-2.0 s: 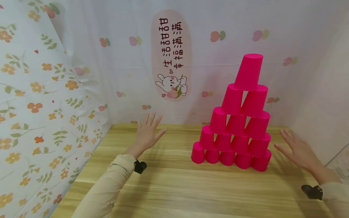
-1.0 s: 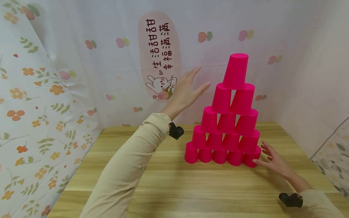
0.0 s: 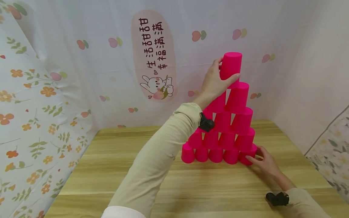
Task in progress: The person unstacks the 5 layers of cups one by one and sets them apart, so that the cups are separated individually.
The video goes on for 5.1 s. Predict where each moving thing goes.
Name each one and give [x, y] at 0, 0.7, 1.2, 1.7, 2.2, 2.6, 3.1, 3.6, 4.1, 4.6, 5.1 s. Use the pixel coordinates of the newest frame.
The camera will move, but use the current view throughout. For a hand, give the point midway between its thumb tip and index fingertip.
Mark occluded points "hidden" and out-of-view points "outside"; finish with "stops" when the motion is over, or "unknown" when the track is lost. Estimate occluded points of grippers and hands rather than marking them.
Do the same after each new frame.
pink plastic cup: [231, 69] [229, 68] [192, 72] [144, 99] [121, 124] [122, 140] [118, 146] stops
left hand: [233, 66] [230, 66] [194, 69] [146, 96] [124, 125] [124, 140] [120, 147] [121, 149] [120, 147] [121, 128] [159, 103]

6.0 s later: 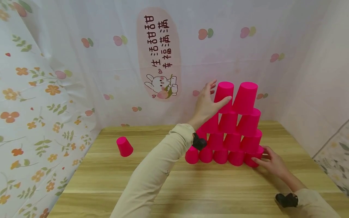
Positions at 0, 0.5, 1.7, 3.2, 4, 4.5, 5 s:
pink plastic cup: [224, 96] [224, 96] [169, 104] [137, 144] stops
left hand: [225, 89] [226, 94] [171, 100] [138, 144] [136, 143] [139, 126] [172, 106]

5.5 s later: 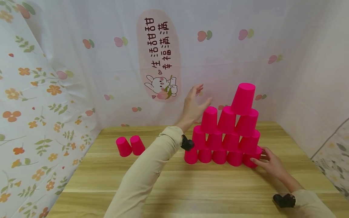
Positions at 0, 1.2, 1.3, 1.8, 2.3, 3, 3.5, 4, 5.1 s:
pink plastic cup: [243, 99] [245, 97] [245, 97] [231, 92] [185, 99] [154, 130] [151, 142] stops
left hand: [210, 91] [247, 95] [247, 95] [232, 89] [187, 95] [155, 128] [153, 141] [151, 144] [152, 136]

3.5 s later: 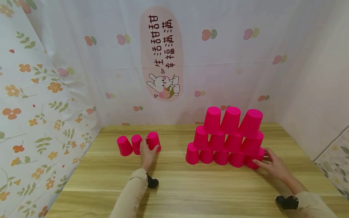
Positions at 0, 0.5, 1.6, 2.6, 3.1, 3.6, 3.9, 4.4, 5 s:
pink plastic cup: [212, 120] [212, 120] [212, 120] [212, 120] [216, 119] [213, 117] [200, 114] [160, 132] [126, 151]
left hand: [155, 141] [153, 143] [154, 136] [209, 110] [217, 116] [215, 113] [202, 110] [161, 129] [126, 147]

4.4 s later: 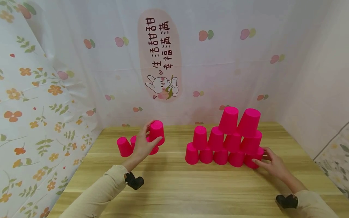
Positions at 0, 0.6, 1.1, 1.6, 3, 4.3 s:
pink plastic cup: [157, 133] [125, 151] [120, 157] [119, 157] [115, 157] [115, 157]
left hand: [160, 129] [126, 148] [119, 154] [119, 155] [185, 126] [234, 115]

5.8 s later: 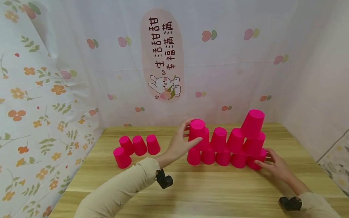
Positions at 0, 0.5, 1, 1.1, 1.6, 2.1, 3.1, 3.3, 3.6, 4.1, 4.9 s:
pink plastic cup: [197, 133] [173, 138] [142, 146] [139, 147] [135, 153] stops
left hand: [201, 128] [174, 134] [143, 142] [140, 143] [136, 150] [135, 153] [163, 130] [179, 128] [203, 124] [240, 121] [260, 116]

